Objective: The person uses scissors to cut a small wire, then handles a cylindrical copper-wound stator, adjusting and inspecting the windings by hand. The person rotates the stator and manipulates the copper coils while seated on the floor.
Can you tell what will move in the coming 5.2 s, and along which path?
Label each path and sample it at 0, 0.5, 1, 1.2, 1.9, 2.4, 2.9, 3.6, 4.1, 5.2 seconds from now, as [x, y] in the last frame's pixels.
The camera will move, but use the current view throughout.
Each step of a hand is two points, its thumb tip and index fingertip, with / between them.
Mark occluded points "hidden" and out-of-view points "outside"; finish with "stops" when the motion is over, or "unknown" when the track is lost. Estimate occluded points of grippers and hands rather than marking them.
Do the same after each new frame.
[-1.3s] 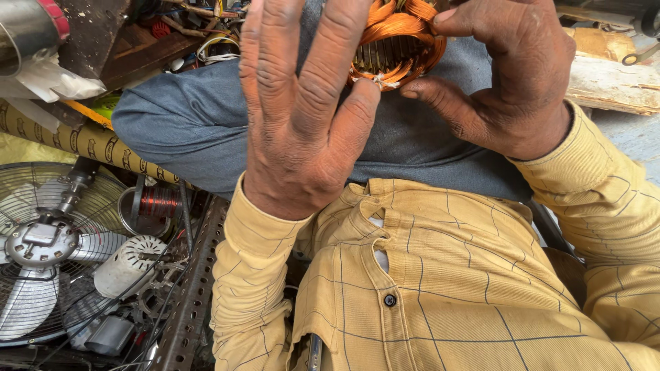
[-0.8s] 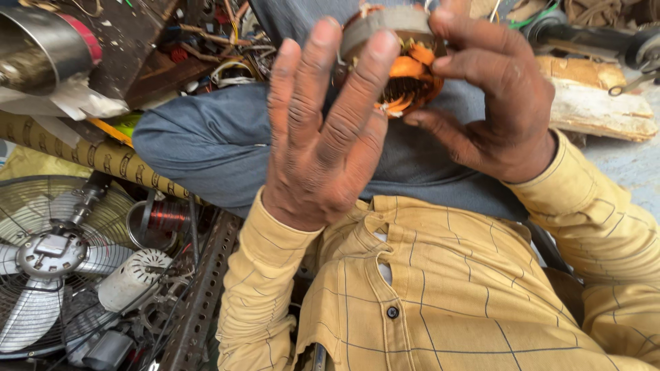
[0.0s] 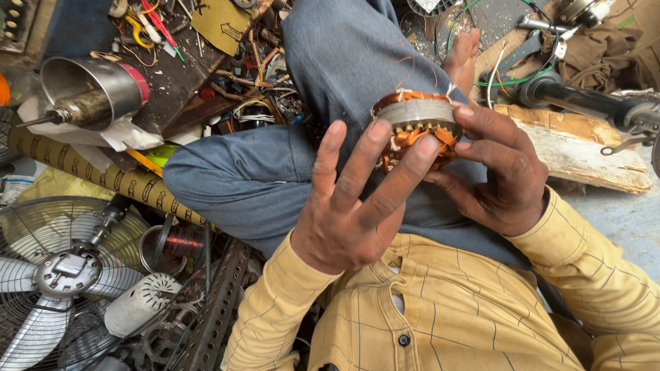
copper-wound motor stator: [417, 129] [418, 127] [401, 124] [393, 122] [395, 147] [381, 155] [375, 151] [380, 156] [384, 154] [462, 233]
left hand: [392, 183]/[404, 168] [404, 181]/[420, 164] [370, 162]/[345, 141] [366, 147]/[354, 147] [351, 147]/[347, 140] [363, 152]/[354, 142] [366, 142]/[357, 131] [374, 153]/[368, 137] [369, 141]/[362, 134] [430, 225]/[423, 224]
right hand: [428, 175]/[467, 144] [433, 171]/[470, 148] [418, 172]/[448, 134] [406, 166]/[431, 126] [387, 191]/[413, 108] [450, 159]/[451, 134] [503, 149]/[529, 139] [426, 177]/[415, 150] [450, 130]/[426, 124] [460, 228]/[431, 201]

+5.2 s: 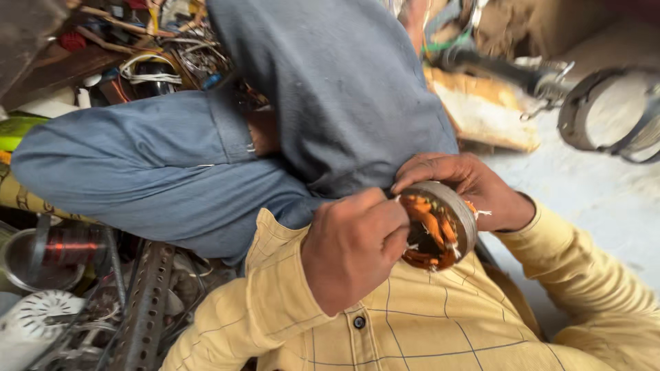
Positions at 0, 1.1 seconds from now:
left hand: [404, 223]/[397, 224] [412, 222]/[428, 212]

